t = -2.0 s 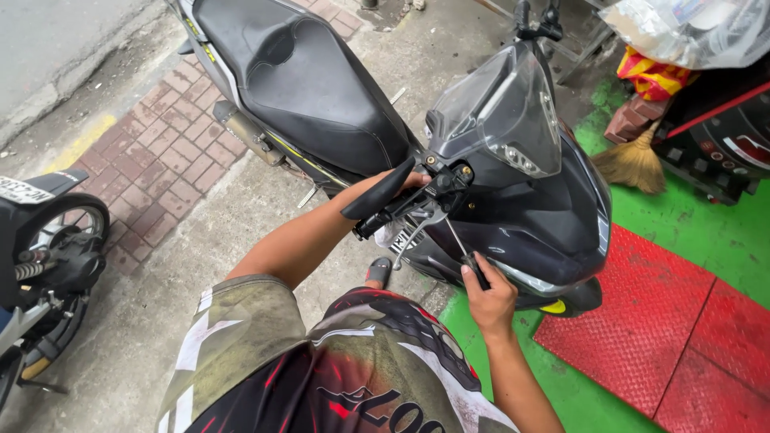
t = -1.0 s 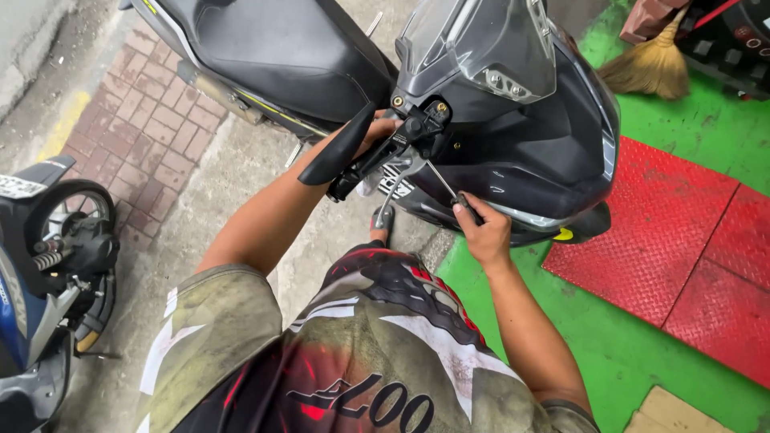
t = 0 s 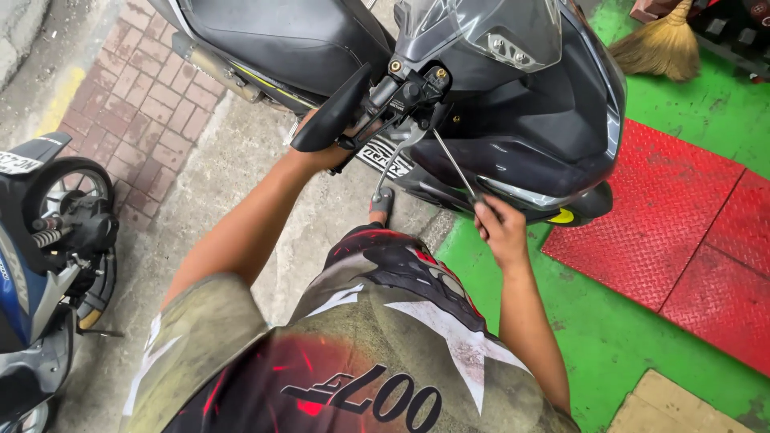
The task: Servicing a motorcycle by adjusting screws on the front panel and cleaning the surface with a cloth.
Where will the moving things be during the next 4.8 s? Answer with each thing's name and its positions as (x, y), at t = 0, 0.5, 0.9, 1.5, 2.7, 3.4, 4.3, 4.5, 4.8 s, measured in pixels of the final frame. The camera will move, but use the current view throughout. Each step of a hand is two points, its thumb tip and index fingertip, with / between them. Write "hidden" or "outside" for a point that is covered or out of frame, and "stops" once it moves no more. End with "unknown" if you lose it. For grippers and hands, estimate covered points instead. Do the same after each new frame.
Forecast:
black-handled screwdriver: (464, 182) (461, 213) (474, 232) (463, 227) (465, 223) (463, 224) (458, 230) (452, 225) (451, 230)
white cleaning cloth: (292, 135) (339, 188) (308, 174) (288, 171) (286, 163) (333, 178) (349, 190) (352, 193) (270, 141)
left hand: (378, 118)/(363, 112) (374, 164)/(363, 158) (370, 156)/(359, 132) (363, 144)/(347, 120) (371, 151)/(349, 131) (369, 156)/(362, 146) (383, 151)/(363, 69) (377, 131)/(359, 48) (376, 127)/(364, 52)
right hand: (477, 208)/(473, 200) (474, 241)/(472, 233) (480, 259)/(481, 248) (471, 254)/(473, 242) (472, 254)/(474, 244) (470, 252)/(472, 242) (467, 255)/(469, 245) (461, 252)/(463, 243) (457, 253)/(459, 243)

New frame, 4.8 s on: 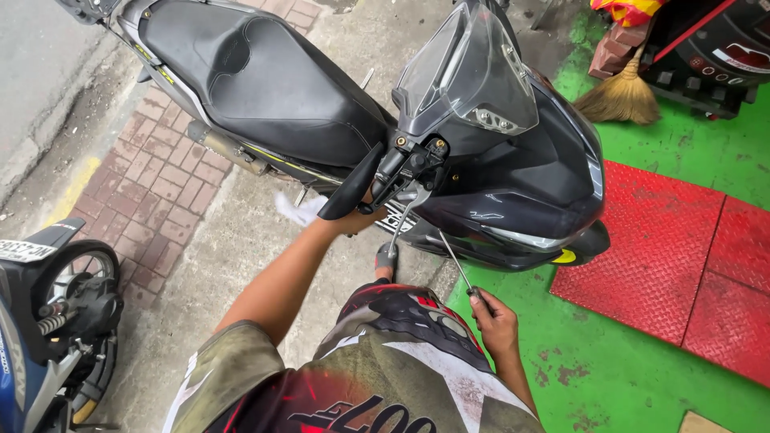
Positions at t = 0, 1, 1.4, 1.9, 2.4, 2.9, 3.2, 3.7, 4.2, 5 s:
black-handled screwdriver: (466, 277) (474, 289) (471, 290) (472, 301) (466, 295) (416, 287) (381, 256) (191, 190) (276, 186) (259, 136)
white cleaning cloth: (297, 209) (326, 231) (335, 238) (340, 243) (344, 248) (349, 254) (292, 248) (219, 207) (273, 228) (257, 177)
left hand: (390, 189)/(377, 129) (389, 205)/(383, 147) (391, 217)/(381, 195) (398, 209)/(389, 193) (400, 218)/(389, 202) (396, 217)/(388, 220) (304, 193)/(317, 221) (213, 194)/(231, 188) (269, 212)/(278, 205) (242, 159)/(247, 154)
right hand: (475, 299)/(475, 289) (483, 313)/(486, 301) (479, 316)/(482, 306) (479, 323)/(481, 314) (475, 321)/(477, 311) (427, 303)/(430, 293) (384, 273)/(387, 265) (247, 216)/(248, 206) (286, 213)/(286, 222) (289, 174)/(286, 188)

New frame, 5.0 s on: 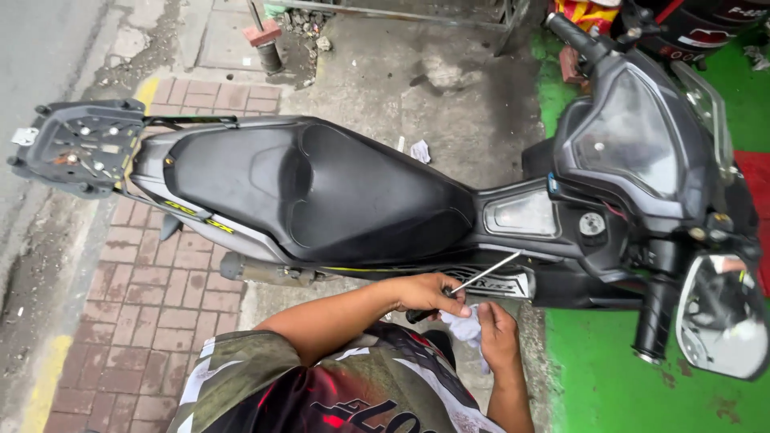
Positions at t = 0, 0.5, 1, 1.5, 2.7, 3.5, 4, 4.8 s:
black-handled screwdriver: (469, 281) (466, 257) (453, 180) (388, 147) stops
white cleaning cloth: (464, 327) (412, 283) (487, 334) (636, 323) (622, 327) (614, 324) (616, 322) (611, 315)
scooter handlebar with windscreen and mirrors: (638, 142) (638, 142) (638, 142) (638, 142) (638, 142) (638, 142) (638, 142) (636, 175)
left hand: (469, 319)/(458, 307) (421, 281)/(437, 281) (442, 220)/(452, 212) (395, 170)/(402, 159) (395, 172)/(401, 168) (395, 174)/(402, 164) (396, 173)/(404, 164) (395, 173)/(398, 168)
right hand: (485, 305)/(479, 321) (442, 293)/(442, 277) (519, 345)/(518, 338) (622, 324)/(643, 323) (641, 295)/(698, 307) (612, 302)/(656, 307) (617, 301)/(655, 300) (609, 289)/(646, 292)

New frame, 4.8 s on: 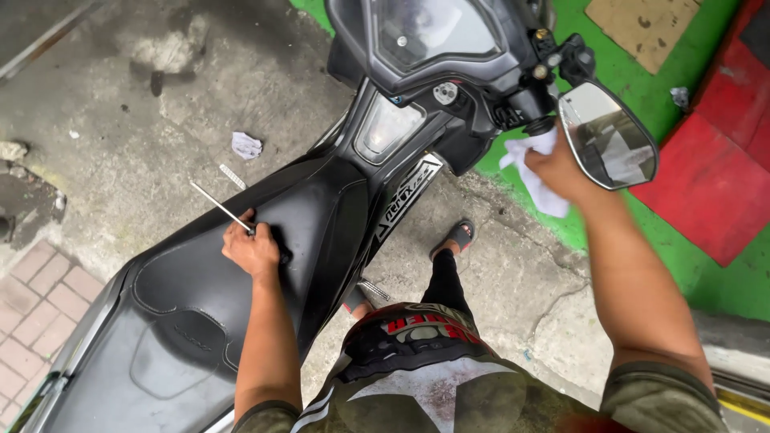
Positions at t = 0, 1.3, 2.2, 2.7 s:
scooter handlebar with windscreen and mirrors: (439, 30) (423, 20) (441, 49) (436, 61)
right hand: (519, 155)/(538, 126) (532, 161)/(528, 159) (522, 155)/(532, 144) (515, 161)/(520, 159)

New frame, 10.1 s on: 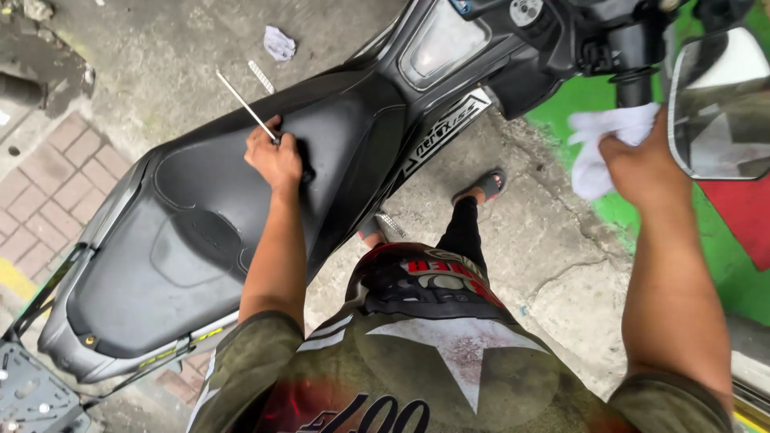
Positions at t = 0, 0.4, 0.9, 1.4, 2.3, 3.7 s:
right hand: (596, 143)/(614, 118) (604, 146)/(602, 120) (599, 141)/(623, 110) (599, 141)/(621, 103) (582, 141)/(601, 115) (612, 132)/(641, 110)

